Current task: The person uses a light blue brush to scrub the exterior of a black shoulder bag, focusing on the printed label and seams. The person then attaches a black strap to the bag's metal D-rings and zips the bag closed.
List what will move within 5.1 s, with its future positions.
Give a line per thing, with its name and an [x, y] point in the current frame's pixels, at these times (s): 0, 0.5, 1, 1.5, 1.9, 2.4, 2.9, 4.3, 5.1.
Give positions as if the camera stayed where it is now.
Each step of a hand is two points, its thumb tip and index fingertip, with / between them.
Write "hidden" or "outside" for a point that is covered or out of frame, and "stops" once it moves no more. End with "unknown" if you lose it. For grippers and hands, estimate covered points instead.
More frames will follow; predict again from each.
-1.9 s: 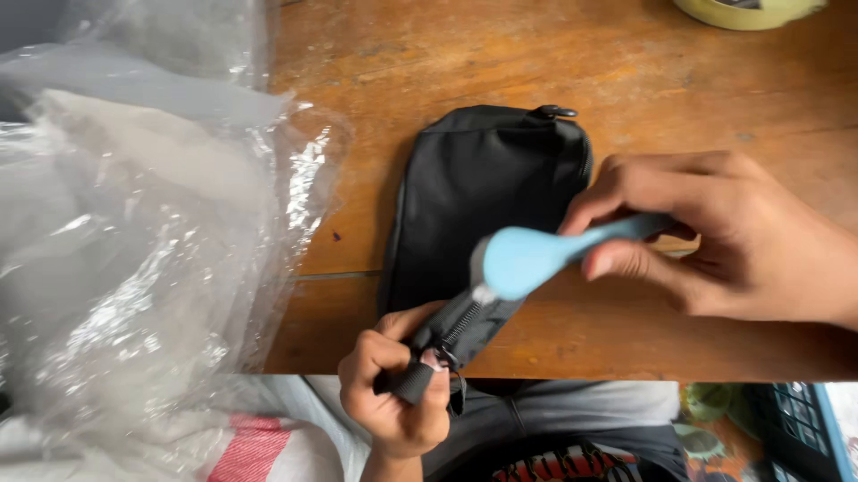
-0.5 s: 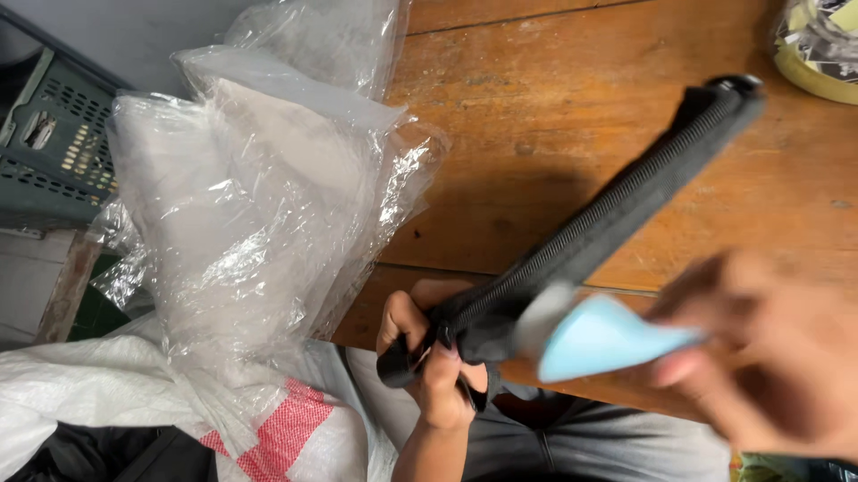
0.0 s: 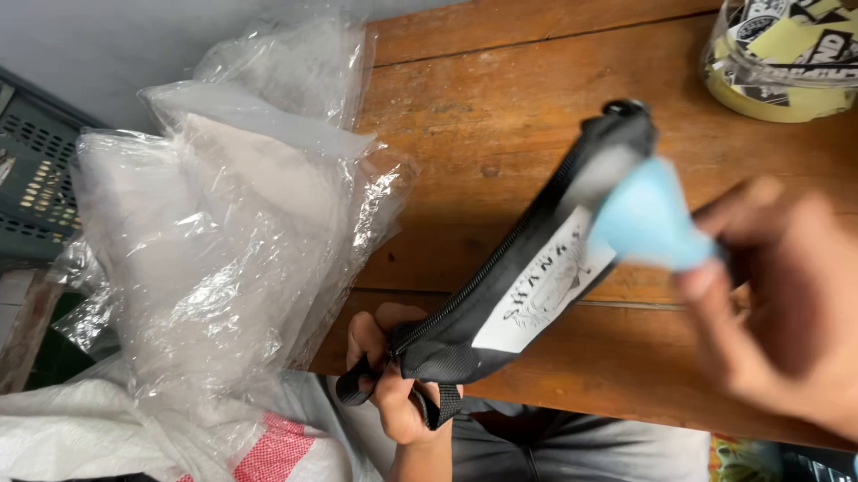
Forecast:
black zippered shoulder bag: [530, 261] [544, 274] [516, 256] [520, 252] [524, 248] [519, 249] [506, 244] [515, 208] [627, 208]
light blue brush: [684, 241] [729, 165] [735, 131] [633, 217] [614, 248] [609, 279] [630, 239] [734, 158] outside
left hand: [401, 364]/[385, 366] [405, 367]/[387, 365] [401, 383]/[395, 382] [418, 327]/[422, 337] [429, 327]/[424, 339] [442, 325]/[413, 335] [426, 327]/[393, 337] [505, 313]/[505, 339] [639, 325]/[596, 355]
right hand: [688, 276]/[701, 240] [723, 189]/[747, 167] [723, 158]/[735, 151] [631, 245]/[634, 224] [622, 270]/[624, 250] [615, 301]/[609, 280] [635, 260]/[641, 239] [764, 188]/[729, 146] outside

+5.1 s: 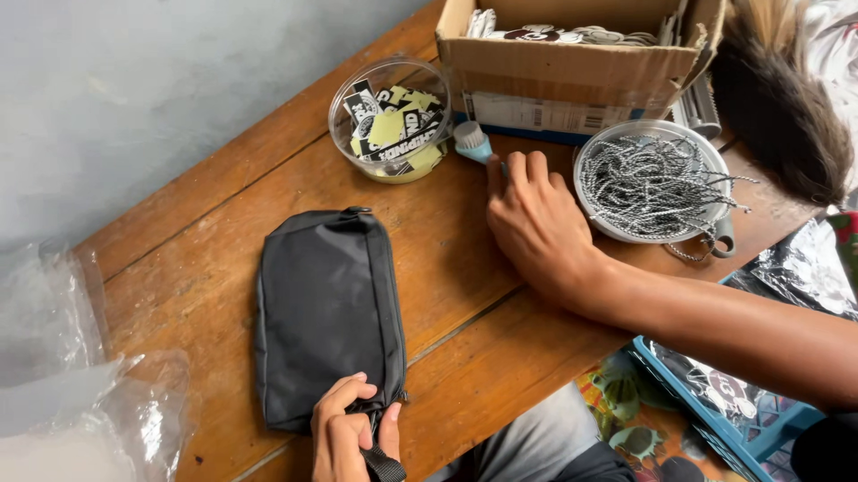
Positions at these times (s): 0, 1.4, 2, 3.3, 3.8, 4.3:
black zippered shoulder bag: [330, 319] [276, 325] [270, 291] [287, 299] [283, 313] [289, 317]
light blue brush: [491, 159] hidden [462, 191] stops
left hand: [390, 400]/[369, 451] [331, 415]/[314, 394] [299, 374]/[298, 347] [255, 411]/[267, 400] [265, 414]/[273, 397] [231, 410]/[258, 386]
right hand: [509, 194]/[497, 154] [359, 395]/[342, 377] [320, 361]/[329, 349] [351, 343]/[370, 340] [364, 293]/[385, 293] [322, 395]/[323, 373]

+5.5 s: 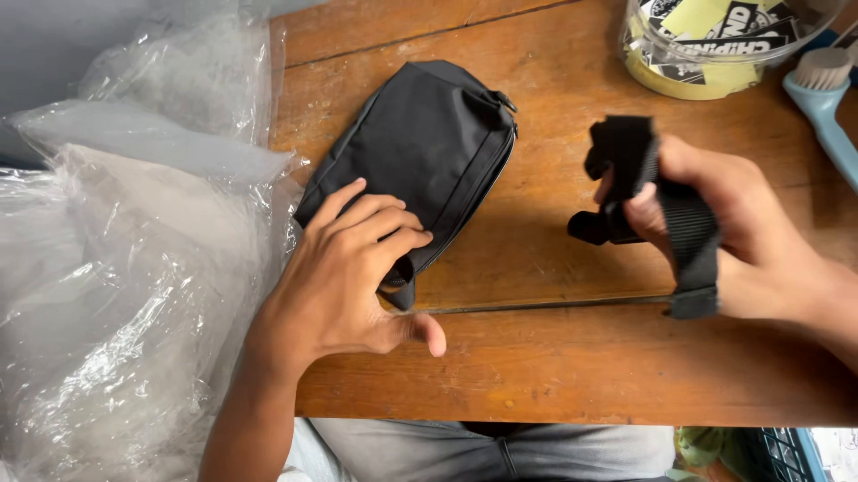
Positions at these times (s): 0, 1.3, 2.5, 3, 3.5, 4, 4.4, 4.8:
black zippered shoulder bag: [416, 161] [379, 170] [410, 243] stops
black strap with clips: [650, 214] [636, 236] [578, 260] [566, 279] [586, 297] [582, 313] [578, 316] [569, 312]
left hand: [459, 348]/[432, 232] [544, 206]/[521, 165] [530, 189]/[535, 191] [535, 205]/[535, 193] [554, 188]/[529, 204] [539, 195]/[540, 213] [542, 199]/[544, 206] [541, 191]/[547, 203]
right hand: [631, 200]/[604, 206] [750, 169]/[717, 154] [606, 162]/[604, 176] [587, 192]/[603, 194] [597, 187]/[596, 192] [612, 201]/[603, 206] [606, 203]/[598, 209] [587, 200]/[615, 235]

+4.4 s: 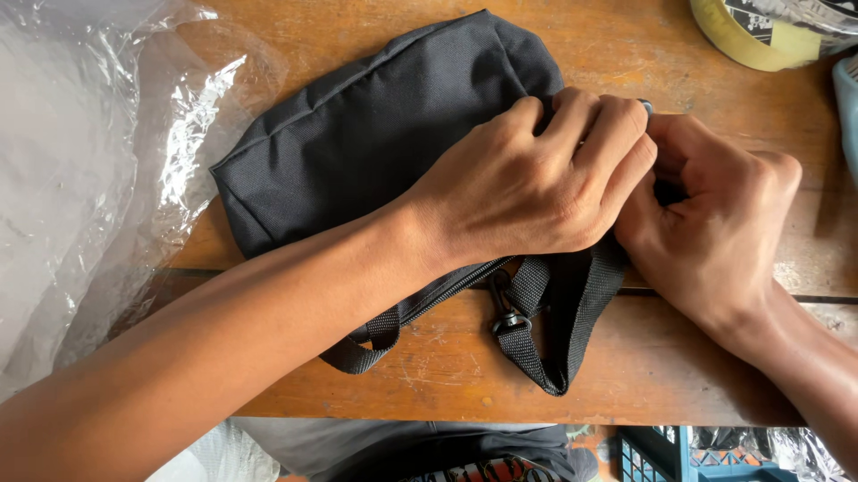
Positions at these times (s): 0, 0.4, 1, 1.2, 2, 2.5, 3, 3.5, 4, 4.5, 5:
black zippered shoulder bag: [395, 167] [403, 166] [399, 174] [390, 176] [383, 204] [388, 200] [372, 201] stops
black strap with clips: [574, 288] [572, 285] [572, 276] [566, 277] [573, 283] [581, 276] [581, 282] [591, 285] [596, 287] [597, 288] [605, 288]
left hand: [624, 135]/[602, 147] [623, 123]/[606, 142] [597, 140]/[576, 109] [557, 140]/[580, 109] [579, 165]/[575, 151] [586, 176]/[588, 137] [580, 170]/[552, 165] [586, 167]/[580, 151] [580, 168]/[565, 176] [576, 165]/[563, 175] [571, 167]/[542, 173]
right hand: [644, 157]/[630, 163] [628, 149]/[656, 200] [607, 136]/[622, 165] [604, 138]/[620, 147] [610, 135]/[620, 128] [636, 134]/[638, 141] [629, 128]/[637, 140] [648, 134]/[659, 128] [651, 133]/[645, 124] [647, 136]/[641, 125] [644, 131]/[649, 133]

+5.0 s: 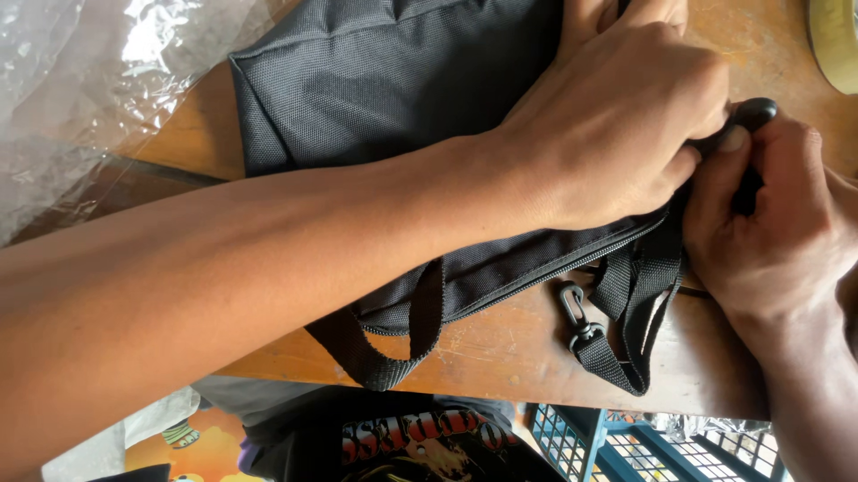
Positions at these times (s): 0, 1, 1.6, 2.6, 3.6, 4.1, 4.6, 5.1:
black zippered shoulder bag: [449, 134] [435, 144] [494, 116] [601, 152] [529, 98] [534, 88] [524, 90] [618, 110]
black strap with clips: [638, 281] [628, 288] [681, 245] outside [707, 237] [753, 202] [814, 218] outside
left hand: [672, 150]/[646, 150] [684, 144]/[670, 151] [700, 133]/[731, 90] outside [431, 317]/[378, 339] [172, 227]/[368, 209] [328, 254]/[266, 262] [450, 360]/[446, 355]
right hand: [743, 127]/[741, 131] [744, 157]/[732, 193] outside/[809, 149] outside/[789, 367] [571, 330]/[633, 254] [676, 271]/[634, 228] [710, 284]/[683, 230] [738, 303]/[680, 247]

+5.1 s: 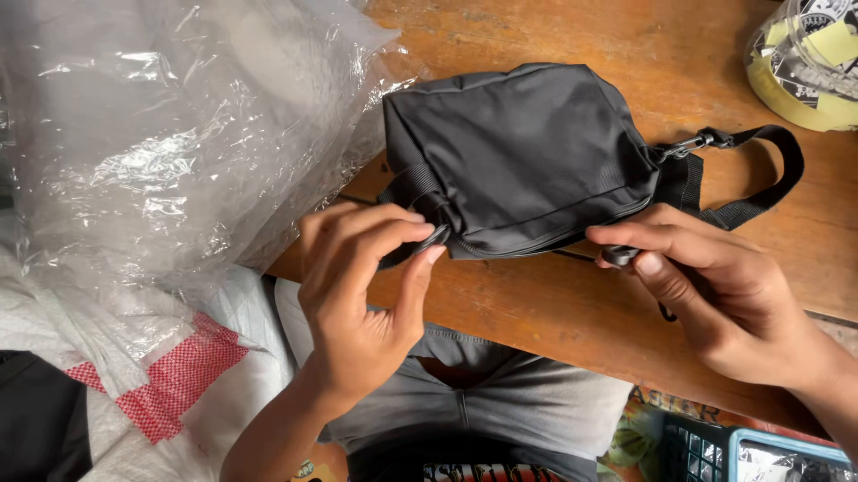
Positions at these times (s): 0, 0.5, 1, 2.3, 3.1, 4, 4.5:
black zippered shoulder bag: [520, 161] [581, 166] [583, 164] [576, 161] [574, 168] [561, 168] [495, 136]
black strap with clips: [704, 208] [734, 216] [724, 222] [706, 215] [695, 220] [680, 220] [673, 182]
left hand: [432, 245]/[427, 236] [558, 281]/[565, 277] [577, 293]/[586, 282] [564, 293]/[575, 274] [577, 294]/[584, 279] [572, 285]/[556, 277] [479, 276]/[543, 252]
right hand: [643, 266]/[597, 234] [644, 290]/[613, 251] [613, 286]/[610, 250] [592, 306]/[604, 282] [604, 293]/[609, 273] [591, 285]/[600, 262] [604, 321]/[601, 229]

